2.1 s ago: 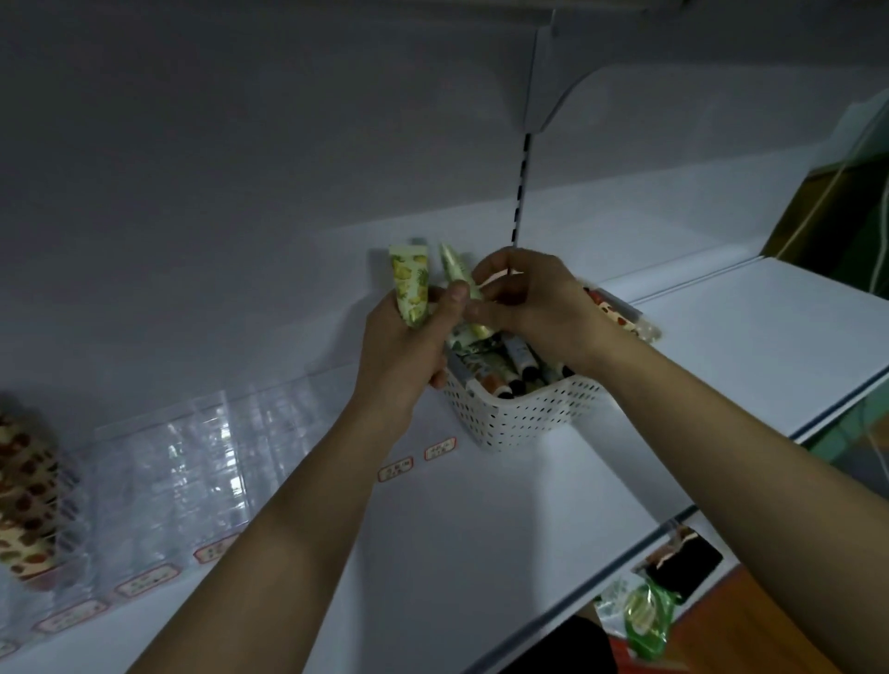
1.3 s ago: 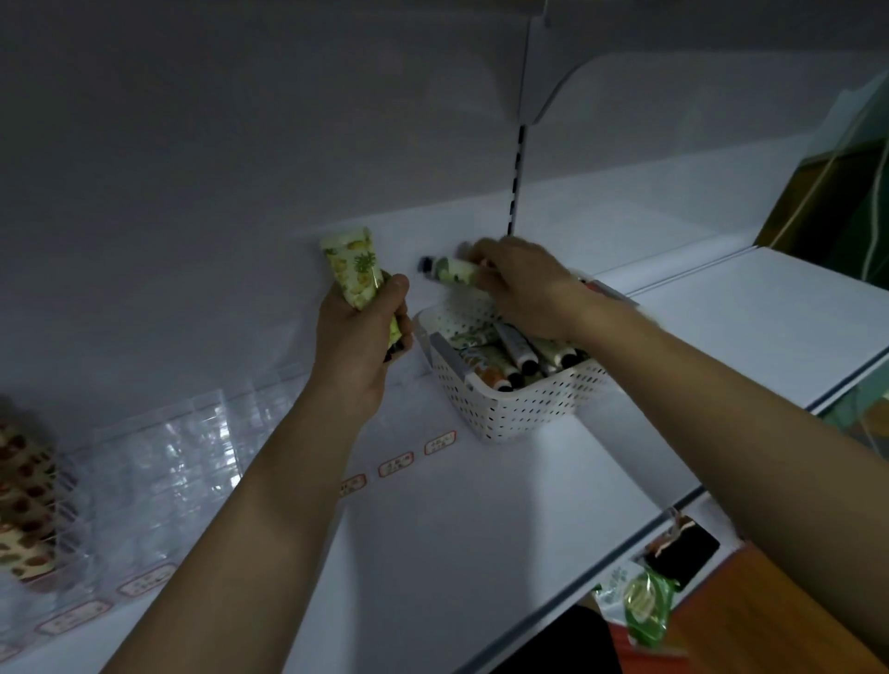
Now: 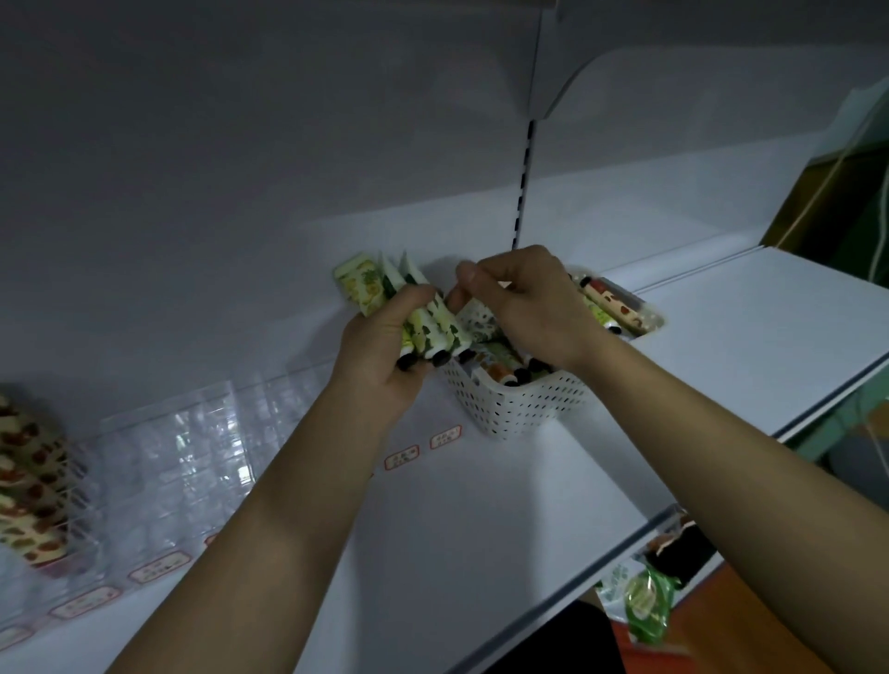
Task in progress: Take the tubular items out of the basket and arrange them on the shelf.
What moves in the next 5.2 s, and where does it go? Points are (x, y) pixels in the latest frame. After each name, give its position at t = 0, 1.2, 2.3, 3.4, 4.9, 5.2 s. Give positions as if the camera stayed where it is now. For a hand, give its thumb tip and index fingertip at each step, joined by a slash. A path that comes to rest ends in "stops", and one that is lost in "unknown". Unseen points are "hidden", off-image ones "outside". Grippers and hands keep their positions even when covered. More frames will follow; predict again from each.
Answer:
yellow pineapple-print tube: (364, 286) (171, 358) outside outside outside outside
pale green tube with dark green label: (414, 317) (235, 402) outside outside outside outside
pale green tube with dark green label: (438, 308) (271, 410) outside outside outside hidden
pale green tube with dark green label: hidden (309, 302) outside outside hidden hidden
left hand: (440, 294)/(436, 293) (280, 367)/(288, 353) outside outside outside outside
right hand: (463, 266)/(455, 303) (326, 266)/(295, 263) outside outside outside outside

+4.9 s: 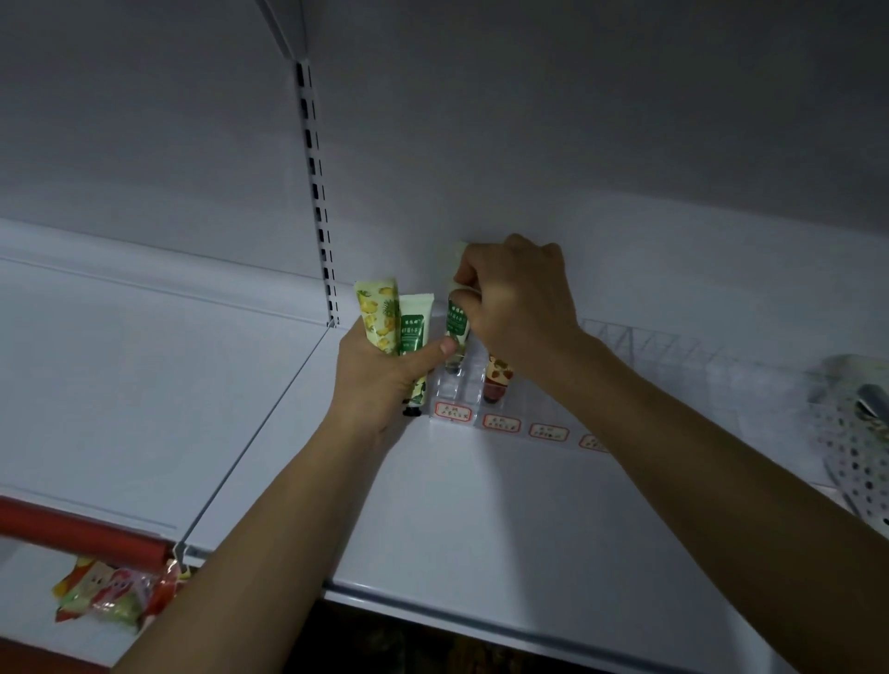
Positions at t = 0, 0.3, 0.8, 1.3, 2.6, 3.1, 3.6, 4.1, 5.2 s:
yellow pineapple-print tube: (379, 317) (392, 316) (343, 311) (343, 312) (469, 290) (478, 276) (550, 261) (581, 300) hidden
yellow pineapple-print tube: hidden hidden (384, 343) (390, 332) (590, 284) (558, 301) stops
pale green tube with dark green label: (414, 347) (423, 339) (463, 328) (460, 330) hidden hidden hidden hidden (465, 325)
pale green tube with dark green label: (458, 320) hidden hidden hidden hidden hidden hidden hidden (476, 297)
left hand: (449, 349)/(427, 323) (459, 355)/(434, 329) (375, 293)/(397, 308) (383, 296)/(409, 302) (497, 289)/(491, 293) (503, 272)/(496, 286) (561, 281)/(547, 274) (543, 311)/(529, 258) (638, 338)/(639, 284)
right hand: (458, 287)/(466, 285) (417, 307)/(430, 294) (478, 293)/(461, 262) (462, 283)/(461, 270) (605, 257)/(603, 245) (562, 277)/(566, 285) (554, 257)/(551, 217) (587, 273)/(583, 264) (727, 331)/(745, 327)

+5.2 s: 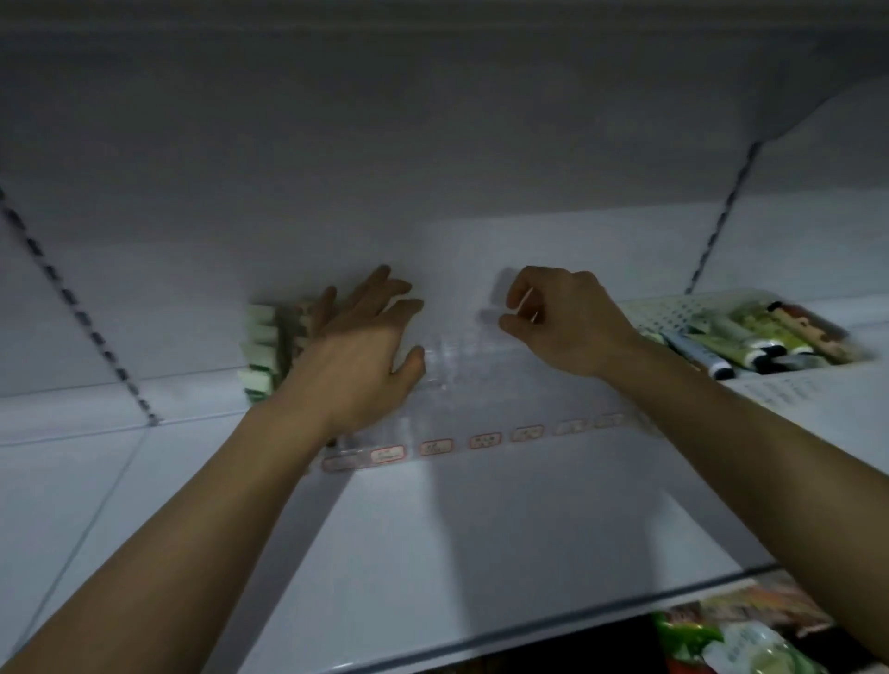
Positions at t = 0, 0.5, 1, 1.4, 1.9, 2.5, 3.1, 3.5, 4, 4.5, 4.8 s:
yellow pineapple-print tube: hidden hidden (695, 299) (637, 273) (613, 264) (631, 236) hidden hidden hidden hidden hidden
light blue orange-print tube: hidden hidden hidden (692, 340) (685, 339) (644, 279) (641, 272) (612, 260) (630, 286) (627, 282) (603, 291)
pale green tube with dark green label: hidden hidden hidden hidden hidden hidden (680, 288) (646, 274) (642, 272) (635, 256) (607, 263)
light blue orange-print tube: hidden hidden (690, 359) (690, 359) (690, 359) (690, 359) (690, 359) (700, 319) (715, 260) (703, 266) (675, 275)
left hand: (419, 348)/(418, 299) (643, 336)/(651, 319) (694, 281)/(698, 305) (626, 269)/(639, 277) (637, 267)/(643, 284) (664, 270)/(669, 277) (697, 265)/(674, 269) (669, 262)/(655, 257) (668, 266)/(682, 265) (681, 258)/(673, 259) (656, 267)/(649, 268)
right hand: (497, 317)/(512, 309) (718, 346)/(733, 328) (722, 312)/(719, 310) (697, 351)/(709, 330) (704, 353)/(704, 332) (728, 304)/(721, 299) (709, 284)/(697, 284) (671, 368)/(666, 335) (704, 269)/(707, 268) (702, 356)/(721, 347) (711, 320)/(724, 304)

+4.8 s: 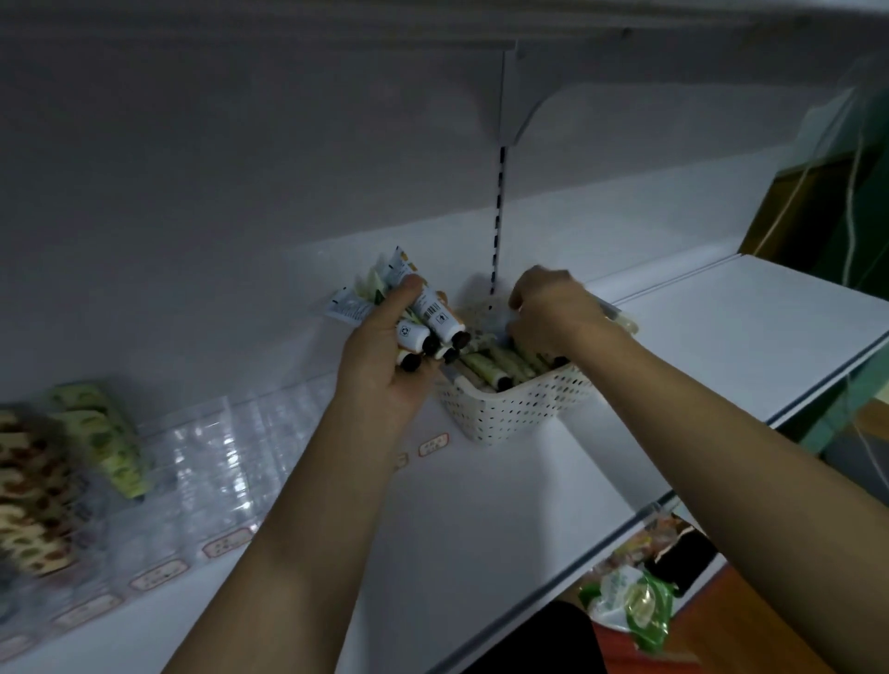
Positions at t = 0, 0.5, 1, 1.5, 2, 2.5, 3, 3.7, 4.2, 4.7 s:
yellow pineapple-print tube: hidden (110, 334) (37, 509) (38, 493) (30, 506) (16, 505) (2, 495) (11, 494) outside outside
light blue orange-print tube: (381, 320) (150, 383) (54, 555) (52, 556) (36, 576) (23, 577) (16, 566) (29, 561) (1, 580) (13, 574)
pale green tube with dark green label: (378, 289) (173, 354) (92, 525) (93, 507) (89, 533) (74, 531) (68, 521) (74, 515) (40, 528) (55, 524)
light blue orange-print tube: (428, 300) (216, 392) (99, 501) (108, 536) (108, 565) (93, 563) (112, 534) (183, 403) (153, 430) (167, 428)
light blue orange-print tube: hidden (241, 314) (157, 390) (177, 396) (169, 386) (163, 398) (87, 429) stops
left hand: (424, 287)/(423, 287) (223, 365)/(213, 351) (133, 522)/(82, 479) (142, 534)/(94, 494) (141, 558)/(113, 527) (139, 549)/(95, 521) (116, 537)/(98, 499) (116, 523)/(94, 500) (94, 525)/(69, 510) (104, 531)/(80, 514)
right hand: (506, 321)/(517, 302) (272, 297)/(240, 301) (177, 393)/(168, 383) (194, 388)/(178, 394) (179, 379)/(195, 381) (166, 415)/(200, 394) (137, 485)/(117, 477) (209, 378)/(168, 344) (155, 413)/(151, 379) (169, 417)/(172, 384)

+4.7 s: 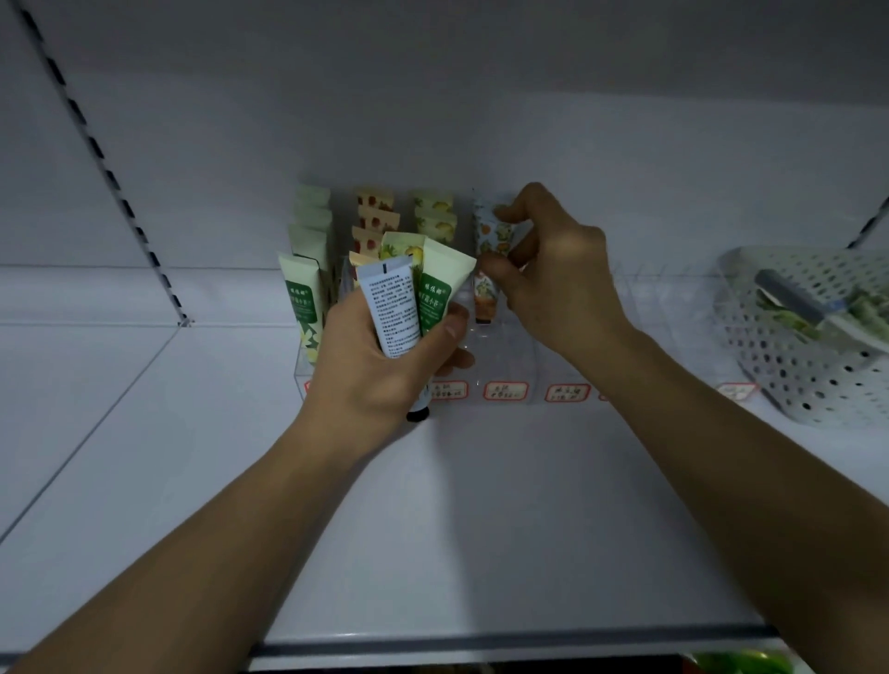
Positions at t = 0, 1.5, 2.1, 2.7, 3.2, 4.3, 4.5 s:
yellow pineapple-print tube: (401, 249) (192, 316) (247, 330) (272, 372) (451, 213) (437, 286) (438, 281)
light blue orange-print tube: (394, 317) (180, 375) (226, 389) (207, 430) (329, 318) (391, 369) (405, 365)
pale green tube with dark green label: (438, 286) (299, 285) (297, 309) (294, 321) stops
light blue orange-print tube: (490, 260) (491, 236) stops
left hand: (461, 314)/(453, 288) (247, 361)/(238, 353) (264, 385)/(276, 368) (275, 443)/(292, 427) (377, 310)/(387, 347) (429, 375)/(425, 379) (426, 392)/(421, 370)
right hand: (491, 252)/(507, 220) (289, 280)/(303, 222) (281, 330)/(294, 285) (276, 346)/(284, 343) (465, 180)/(455, 190) (422, 275)/(466, 292) (445, 265)/(463, 322)

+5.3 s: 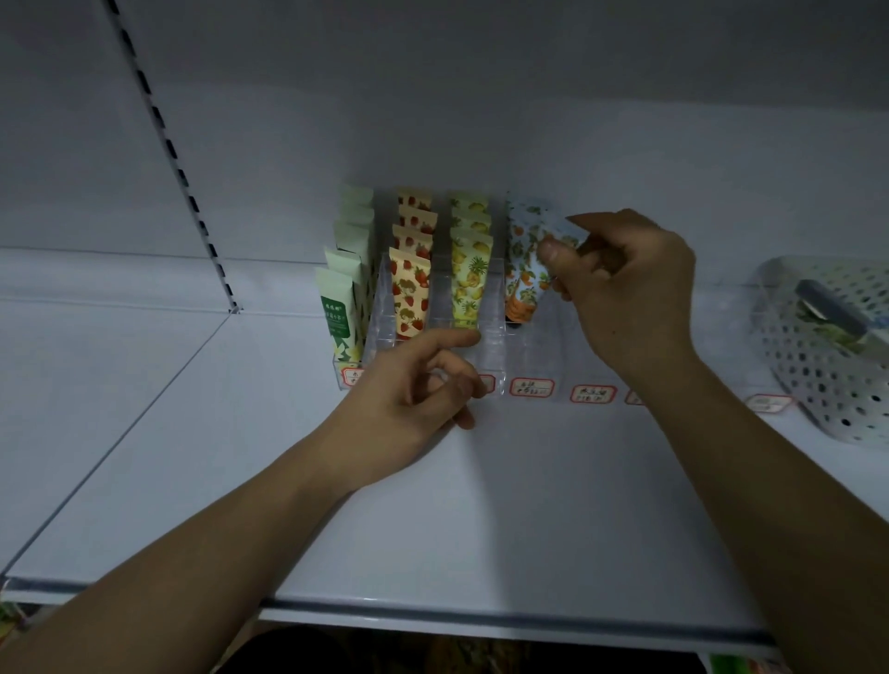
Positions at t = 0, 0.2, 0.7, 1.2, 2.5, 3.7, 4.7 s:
light blue orange-print tube: (539, 264) (538, 264) (524, 283) (536, 279) stops
yellow pineapple-print tube: hidden hidden hidden hidden hidden (880, 193) (818, 156)
light blue orange-print tube: hidden hidden hidden hidden hidden outside (846, 204)
left hand: (464, 378)/(478, 339) (463, 385)/(480, 347) (461, 387)/(479, 354) (530, 352)/(564, 334) outside outside (872, 221)/(862, 213)
right hand: (550, 237)/(554, 222) (536, 243)/(547, 233) (514, 277)/(548, 281) (624, 280)/(644, 267) outside outside outside

